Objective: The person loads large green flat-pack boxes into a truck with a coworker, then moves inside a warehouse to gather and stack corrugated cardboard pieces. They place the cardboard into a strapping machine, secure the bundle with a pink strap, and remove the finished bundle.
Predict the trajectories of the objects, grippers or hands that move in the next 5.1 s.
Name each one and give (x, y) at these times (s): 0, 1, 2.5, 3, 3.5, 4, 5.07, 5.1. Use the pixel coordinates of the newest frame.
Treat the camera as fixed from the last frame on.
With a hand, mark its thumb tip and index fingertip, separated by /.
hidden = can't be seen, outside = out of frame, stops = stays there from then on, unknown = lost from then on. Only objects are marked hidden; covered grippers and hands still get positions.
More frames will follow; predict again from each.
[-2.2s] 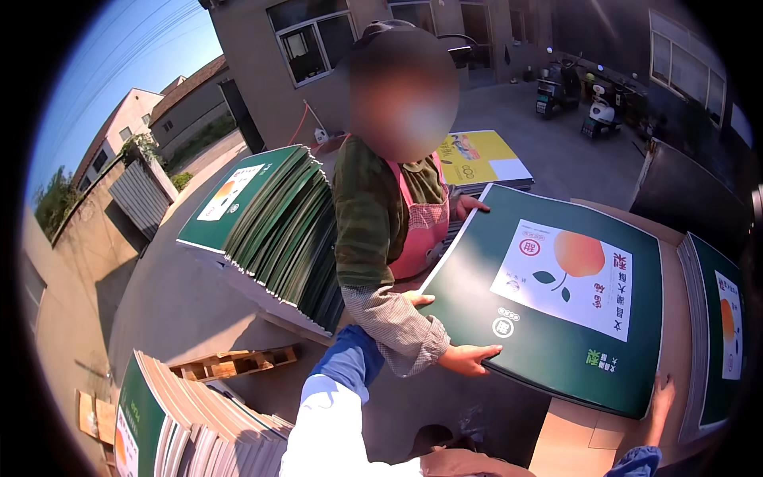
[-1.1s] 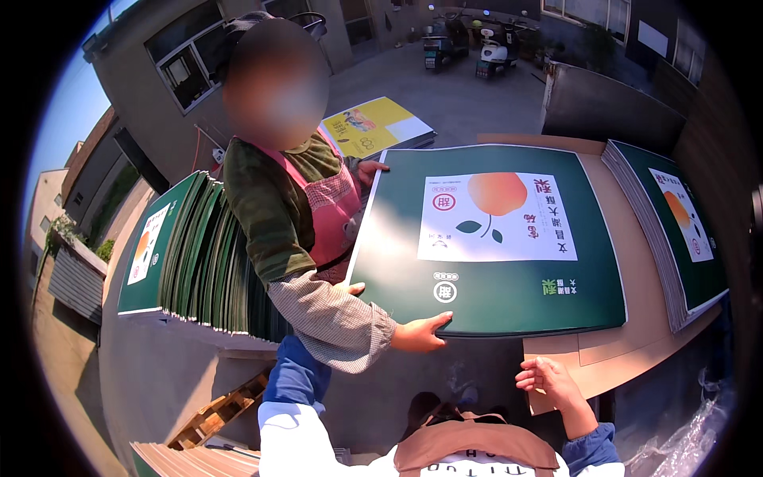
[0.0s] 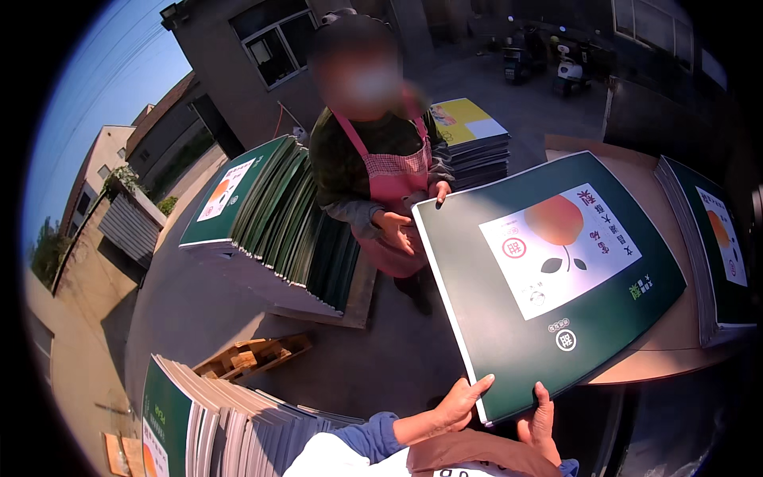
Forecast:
bundle of green pear-printed box sheets: (560, 268) (553, 283) (544, 339) (546, 339) (554, 340) (561, 328) (461, 325) (451, 325)
left hand: (491, 372)/(499, 370) (440, 307)/(445, 305) (459, 375)/(463, 368) (461, 378)/(464, 370) (459, 385)/(466, 381) (453, 395)/(463, 390) (397, 386)/(404, 383) (389, 382)/(396, 379)
right hand: (539, 384)/(533, 374) (567, 409)/(565, 399) (636, 415)/(619, 415) (636, 424)/(623, 416) (630, 425)/(621, 415) (627, 424)/(622, 411) (583, 378)/(576, 369) (575, 376)/(568, 367)

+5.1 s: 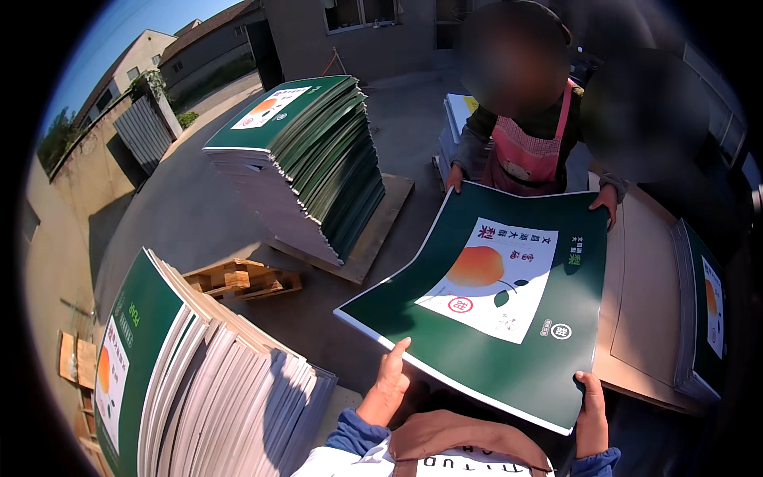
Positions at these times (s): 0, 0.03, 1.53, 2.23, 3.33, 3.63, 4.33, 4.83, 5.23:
bundle of green pear-printed box sheets: (498, 292) (490, 290) (380, 187) (269, 82) (295, 114) (280, 95) stops
left hand: (408, 339)/(412, 338) (402, 333)/(406, 333) (336, 195)/(336, 194) (215, 118)/(216, 118) (228, 149)/(232, 156) (291, 140)/(292, 133) (604, 270)/(609, 276) (698, 335)/(695, 339) (706, 332)/(697, 333)
right hand: (580, 375)/(573, 367) (574, 371)/(567, 363) (451, 290)/(441, 291) (309, 120)/(307, 124) (296, 141)/(305, 153) (369, 201)/(374, 211) (553, 331)/(547, 331) (603, 452)/(597, 448) (624, 474)/(621, 469)

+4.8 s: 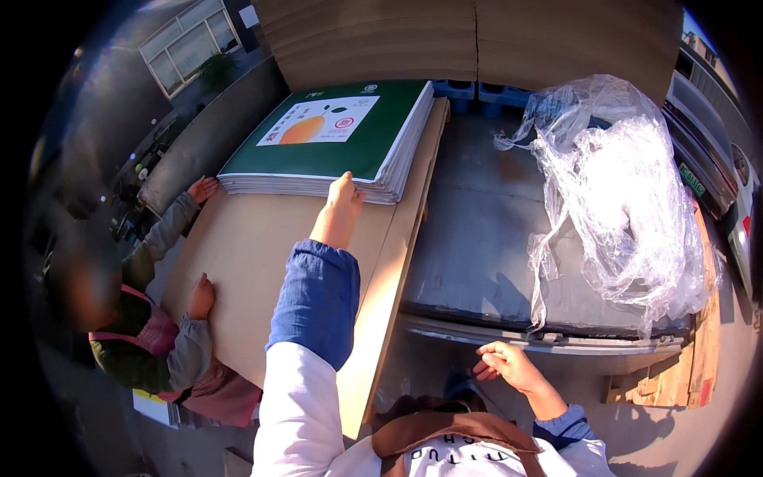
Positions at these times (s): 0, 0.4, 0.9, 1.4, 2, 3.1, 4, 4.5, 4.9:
bundle of green pear-printed box sheets: (328, 125) (341, 124) (344, 123) (340, 135) (355, 343) (387, 374) outside hidden hidden
left hand: (350, 174)/(355, 178) (345, 165)/(348, 176) (347, 159)/(353, 162) (332, 196)/(335, 196) (327, 475)/(333, 469) outside unknown
right hand: (487, 356)/(481, 354) (525, 282)/(517, 284) (515, 241)/(507, 247) (459, 250)/(452, 258) (500, 278)/(493, 290) (479, 258)/(468, 262) (365, 437)/(359, 423) unknown

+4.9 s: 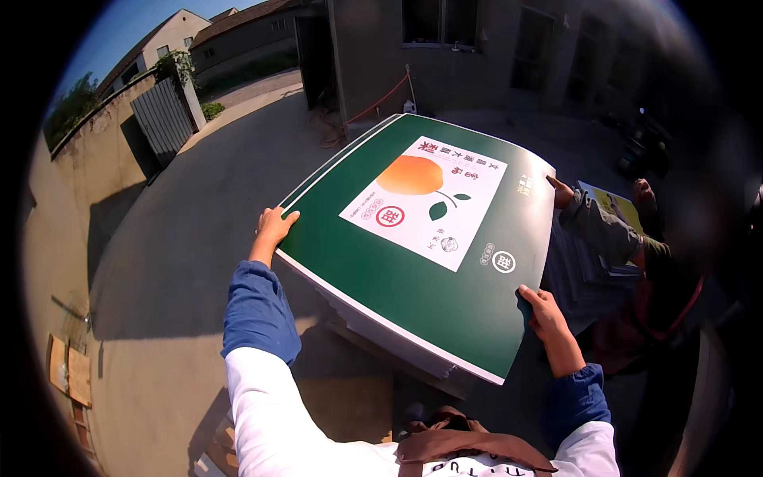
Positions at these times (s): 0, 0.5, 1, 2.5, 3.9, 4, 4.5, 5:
left hand: (293, 213)/(280, 212) (298, 212)/(283, 209) (299, 224)/(289, 224) (678, 424)/(682, 419) unknown
right hand: (521, 285)/(513, 291) (519, 285)/(511, 288) (523, 269)/(521, 290) outside unknown

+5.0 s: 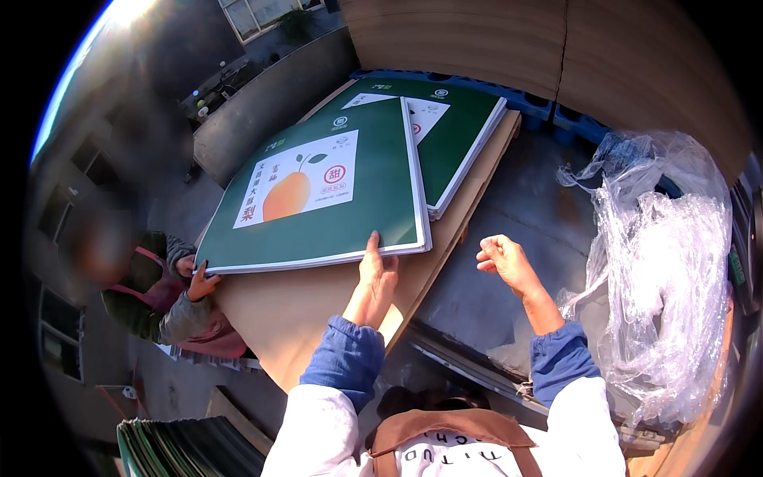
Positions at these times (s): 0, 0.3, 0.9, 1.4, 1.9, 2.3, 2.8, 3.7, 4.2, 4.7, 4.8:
bundle of green pear-printed box sheets: (316, 181) (263, 257) (258, 313) (268, 303) (251, 311) (206, 309) (143, 251) (119, 317) (141, 319) (124, 243) (124, 243)
left hand: (375, 230)/(377, 236) (292, 340)/(295, 337) (279, 425)/(286, 418) (289, 421)/(298, 413) (257, 422)/(264, 412) (172, 388)/(181, 391) unknown
right hand: (485, 244)/(483, 250) (417, 257)/(419, 259) (322, 223)/(343, 206) (324, 207)/(343, 197) (294, 197)/(314, 197) (280, 223)/(295, 234) (265, 246)/(278, 267) (238, 249)/(242, 268) (216, 259)/(229, 279) (413, 167)/(416, 184) (444, 149)/(446, 165)

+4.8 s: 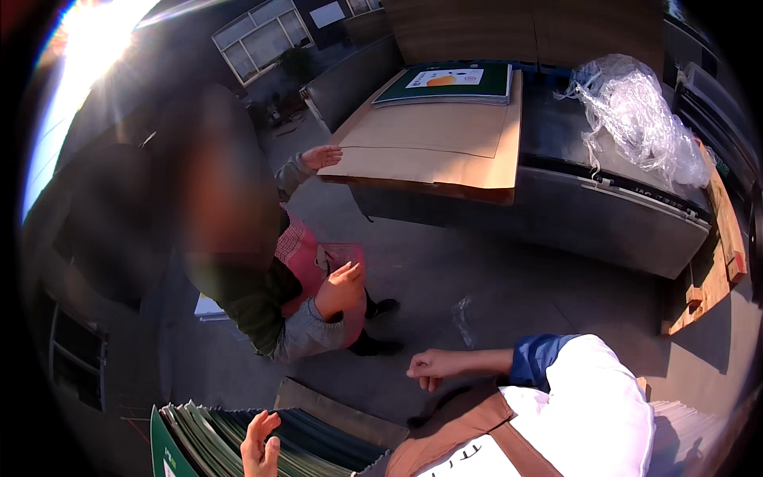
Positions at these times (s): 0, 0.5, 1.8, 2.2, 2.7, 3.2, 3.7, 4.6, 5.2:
bundle of green pear-printed box sheets: (449, 81) (449, 81) (456, 37) (454, 36) (456, 31) (455, 26) (461, 29) (474, 146) (472, 157)
left hand: (273, 436)/(266, 414) (460, 137)/(470, 138) (473, 66)/(474, 84) (460, 59)/(467, 72) (468, 52)/(470, 61) (470, 49)/(470, 54) (464, 60)/(464, 64) (464, 238)/(466, 242) (488, 253)/(486, 259)
right hand: (406, 373)/(412, 378) (521, 215)/(517, 226) (578, 103)/(577, 110) (575, 89)/(574, 96) (577, 82)/(575, 90) (596, 100)/(595, 109) (610, 120)/(609, 129) (564, 124)/(563, 135) (549, 150)/(544, 140)

